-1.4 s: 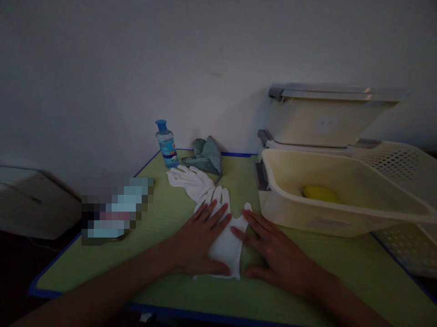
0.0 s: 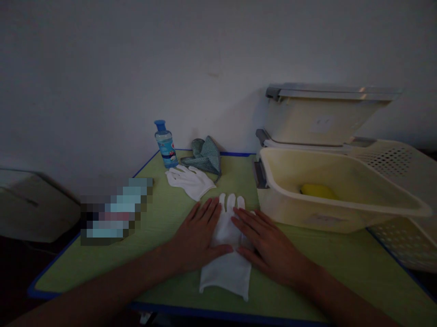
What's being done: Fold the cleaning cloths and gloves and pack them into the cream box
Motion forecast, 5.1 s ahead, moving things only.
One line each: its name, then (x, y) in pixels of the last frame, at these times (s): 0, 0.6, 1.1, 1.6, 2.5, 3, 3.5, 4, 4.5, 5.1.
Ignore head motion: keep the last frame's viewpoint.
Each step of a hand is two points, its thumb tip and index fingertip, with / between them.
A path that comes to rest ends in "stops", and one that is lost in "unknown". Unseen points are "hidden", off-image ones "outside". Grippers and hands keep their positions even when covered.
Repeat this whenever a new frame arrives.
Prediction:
white fabric glove: (226, 245) (225, 273) stops
white fabric glove: (192, 182) (193, 178) (194, 180) (185, 183) (225, 203) (216, 205) (225, 202) (224, 199) (221, 197) (218, 195)
left hand: (232, 247)/(221, 205) (199, 198)/(200, 188) (188, 179)/(191, 183) (171, 158)/(172, 160) (211, 178)/(207, 191) (215, 175)/(211, 185) (222, 183)/(217, 198) (213, 173)/(207, 189) unknown
right hand: (238, 247)/(230, 220) (239, 245)/(231, 222) (239, 243)/(230, 226) (238, 235)/(228, 212) (242, 189)/(236, 194) (216, 214)/(222, 213) (231, 194)/(230, 197) (233, 193)/(232, 192) (239, 190)/(236, 198) (239, 191)/(233, 191)

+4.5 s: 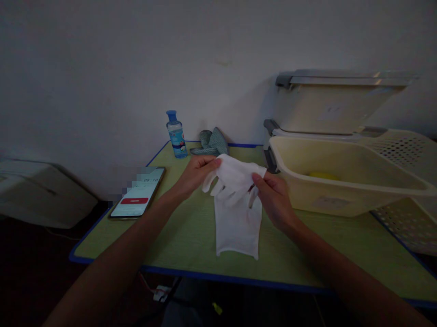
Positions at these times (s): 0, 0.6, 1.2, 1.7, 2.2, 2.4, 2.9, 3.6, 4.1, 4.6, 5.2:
white fabric glove: (236, 179) (232, 177) (239, 167) (238, 215) (237, 215) (240, 213) (241, 214) (240, 214) (236, 221) (227, 228) (219, 217)
right hand: (251, 173)/(248, 182) (252, 173)/(245, 175) (255, 185)/(244, 189) (261, 221)/(248, 218) (260, 225)/(249, 221) (255, 233)/(248, 231) (260, 243)/(250, 243) (258, 245)/(254, 250) (257, 261)/(242, 256) (262, 232)/(252, 230) (253, 202)/(248, 203)

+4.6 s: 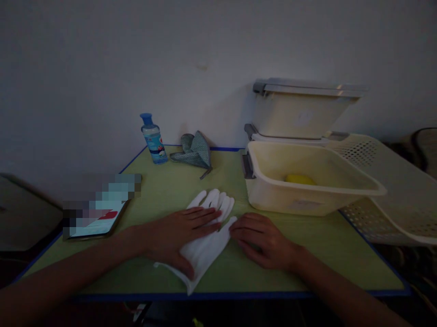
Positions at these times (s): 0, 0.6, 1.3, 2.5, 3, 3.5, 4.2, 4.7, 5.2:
white fabric glove: (205, 238) (197, 226) (195, 226) (199, 227) (204, 238) (204, 238) (203, 240) (205, 243) (206, 244)
left hand: (193, 277)/(222, 225) (219, 253)/(229, 232) (219, 259)/(230, 230) (217, 303)/(239, 242) (214, 256)/(224, 228) (215, 256)/(225, 227) (214, 259)/(231, 226) (215, 272)/(235, 239) (213, 273)/(230, 228)
right hand: (239, 240)/(229, 239) (233, 208)/(227, 209) (232, 222)/(229, 218) (225, 207)/(224, 207) (230, 210)/(226, 202) (229, 208)/(228, 201) (231, 207)/(226, 200) (229, 203)/(223, 198) (227, 208)/(222, 197)

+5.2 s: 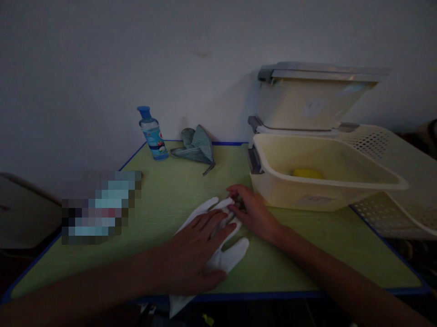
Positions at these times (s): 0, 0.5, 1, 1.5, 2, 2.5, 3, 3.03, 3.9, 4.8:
white fabric glove: (212, 243) (212, 243) (212, 243) (212, 243) (213, 251) (213, 252) (216, 262) (216, 262) (207, 242) (210, 228)
left hand: (220, 273)/(236, 226) (221, 272)/(236, 222) (222, 273)/(237, 223) (221, 271)/(235, 218) (224, 291)/(240, 228) (227, 290)/(236, 224) unknown
right hand: (232, 205)/(226, 194) (236, 204)/(233, 205) (235, 207)/(231, 208) (236, 205)/(235, 210) (232, 200)/(228, 203) (233, 201)/(232, 203) (229, 209)/(228, 212) (229, 209)/(228, 212) (236, 200)/(230, 202) (216, 230)/(211, 198)

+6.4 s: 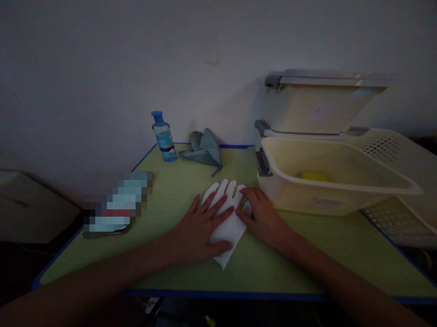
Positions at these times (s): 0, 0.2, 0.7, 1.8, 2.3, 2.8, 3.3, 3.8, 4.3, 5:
left hand: (231, 245)/(234, 208) (232, 246)/(234, 208) (231, 245)/(234, 208) (226, 242)/(239, 222) (223, 228)/(229, 202) (222, 220)/(228, 219) (224, 220)/(229, 219) (222, 218)/(227, 220) (219, 224)/(227, 225) (219, 223)/(230, 221)
right hand: (240, 207)/(237, 194) (237, 211)/(236, 191) (240, 214)/(240, 189) (242, 215)/(240, 189) (243, 216)/(235, 219) (239, 226)/(230, 223) (238, 222)/(232, 220) (237, 220)/(231, 222) (237, 258)/(231, 241) (238, 223)/(229, 217)

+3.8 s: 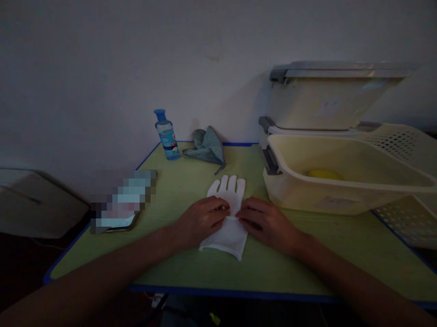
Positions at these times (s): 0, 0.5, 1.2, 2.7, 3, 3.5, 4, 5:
white fabric glove: (227, 219) (226, 220) (225, 218) (227, 209) (227, 208) (224, 206) stops
left hand: (225, 216)/(230, 218) (223, 222)/(230, 223) (223, 221)/(234, 219) (224, 211)/(227, 204) (219, 209)/(224, 204) (219, 202)/(220, 193) (214, 196)/(212, 182) (220, 207)/(231, 199)
right hand: (241, 218)/(235, 220) (240, 257)/(234, 240) (241, 222)/(233, 215) (243, 208)/(251, 200) (243, 209)/(241, 208) (240, 211)/(233, 198) (239, 213)/(231, 195) (236, 221)/(228, 205)

